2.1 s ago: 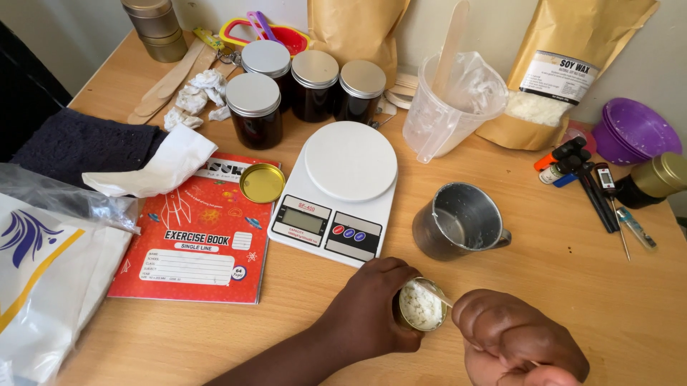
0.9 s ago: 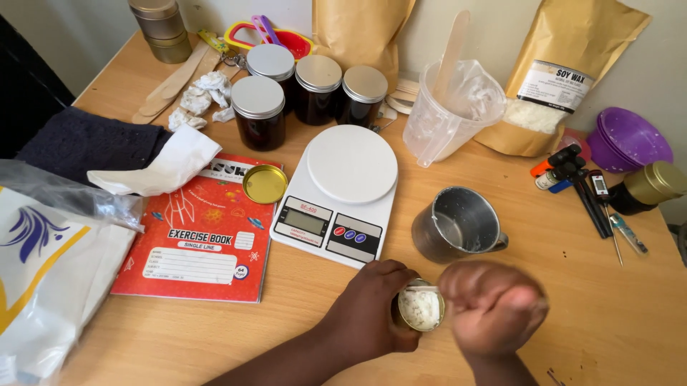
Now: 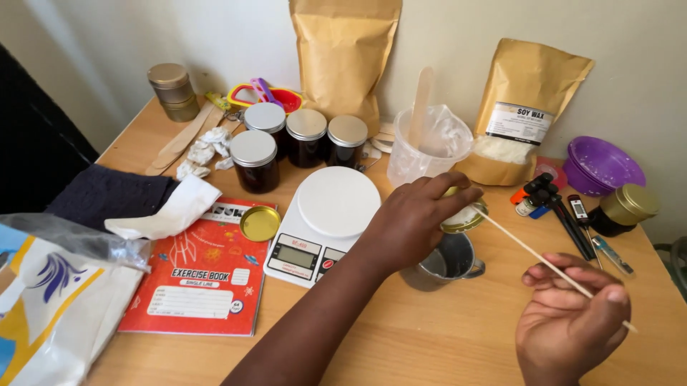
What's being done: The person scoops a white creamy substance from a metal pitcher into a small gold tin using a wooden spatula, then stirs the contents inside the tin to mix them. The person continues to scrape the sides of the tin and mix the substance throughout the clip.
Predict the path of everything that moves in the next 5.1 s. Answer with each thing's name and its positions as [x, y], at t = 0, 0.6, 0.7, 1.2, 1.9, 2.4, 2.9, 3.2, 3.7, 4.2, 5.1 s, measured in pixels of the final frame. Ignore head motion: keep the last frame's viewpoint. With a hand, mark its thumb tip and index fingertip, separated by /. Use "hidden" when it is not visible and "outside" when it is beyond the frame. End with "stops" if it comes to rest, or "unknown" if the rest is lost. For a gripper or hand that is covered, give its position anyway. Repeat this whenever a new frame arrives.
flat wooden spatula: [553, 268] [530, 289] [530, 294] [526, 290] [537, 291] [537, 291] [532, 291] [531, 292] [537, 293] [528, 296] [526, 297]
left hand: [430, 221]/[477, 194] [428, 220]/[476, 201] [435, 215]/[477, 202] [445, 208]/[478, 203] [446, 210]/[475, 208] [445, 212]/[475, 205] [439, 210]/[473, 203] [434, 208]/[470, 199] [439, 210]/[472, 203] [443, 212]/[477, 207] [430, 219]/[474, 205]
right hand: [616, 292]/[572, 278] [574, 315]/[541, 301] [582, 324]/[545, 308] [566, 324]/[540, 302] [585, 319]/[552, 304] [575, 313]/[546, 299] [559, 311]/[542, 302] [582, 321]/[560, 310] [571, 312]/[550, 301] [555, 316]/[535, 304] [540, 315]/[535, 302]

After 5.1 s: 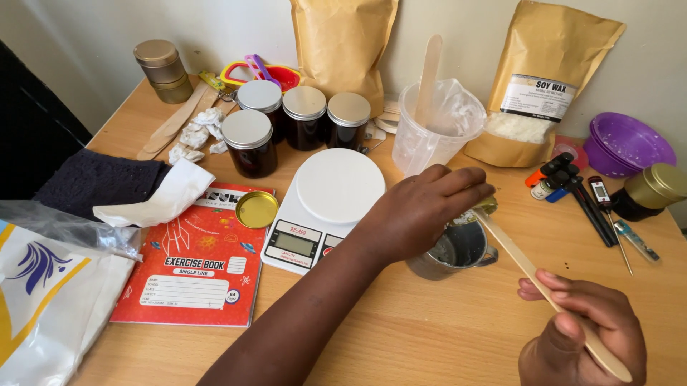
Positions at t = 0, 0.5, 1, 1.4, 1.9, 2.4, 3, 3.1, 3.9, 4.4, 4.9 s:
small open gold tin of white wax: [476, 208] [477, 213] [479, 213] [481, 217] [487, 218] [488, 219] [489, 220] [487, 220] [487, 210] [472, 191] [460, 185]
flat wooden spatula: [549, 293] [556, 287] [567, 281] [579, 291] [571, 294] [569, 306] [579, 287] [583, 292] [567, 301] [564, 301] [572, 304]
left hand: [438, 205]/[489, 189] [441, 209]/[491, 192] [441, 209]/[495, 192] [454, 213]/[501, 200] [463, 211]/[501, 204] [461, 209]/[497, 206] [460, 212]/[496, 207] [461, 211]/[496, 208] [455, 201]/[496, 195] [458, 219]/[474, 162] [447, 210]/[462, 156]
right hand: [567, 314]/[557, 298] [589, 310]/[569, 284] [616, 305]/[576, 277] [634, 316]/[596, 290] [618, 314]/[596, 294] [604, 327]/[596, 307] [637, 302]/[609, 291] [644, 310]/[619, 298] [622, 328]/[603, 304] [609, 332]/[596, 308] [654, 361]/[621, 332]

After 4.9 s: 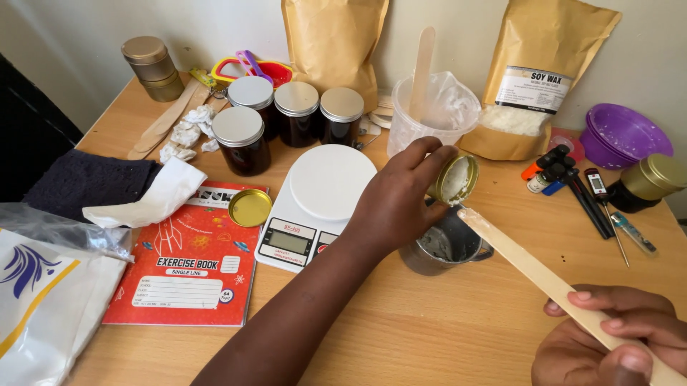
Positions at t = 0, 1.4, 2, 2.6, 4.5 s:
small open gold tin of white wax: [453, 179] [481, 212] [464, 186] [410, 332] [415, 342]
flat wooden spatula: [565, 297] [565, 293] [568, 296] [523, 318] [440, 345]
left hand: [440, 205]/[454, 149] [457, 200]/[492, 197] [472, 232]/[457, 158] [413, 376]/[408, 304] [415, 379]/[415, 317]
right hand: [647, 354]/[615, 325] [615, 319]/[598, 300] [615, 315]/[599, 300] [628, 326]/[595, 315] [523, 354]/[502, 358]

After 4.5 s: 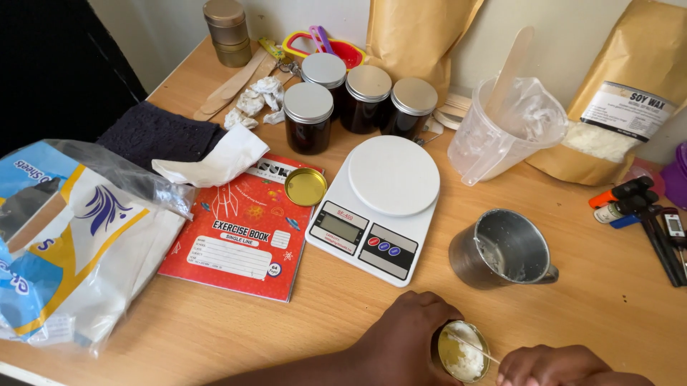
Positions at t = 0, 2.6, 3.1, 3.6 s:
flat wooden spatula: [495, 360] hidden hidden [467, 355]
left hand: outside/[462, 325] [447, 384]/[460, 321] outside/[460, 321] [443, 380]/[459, 325]

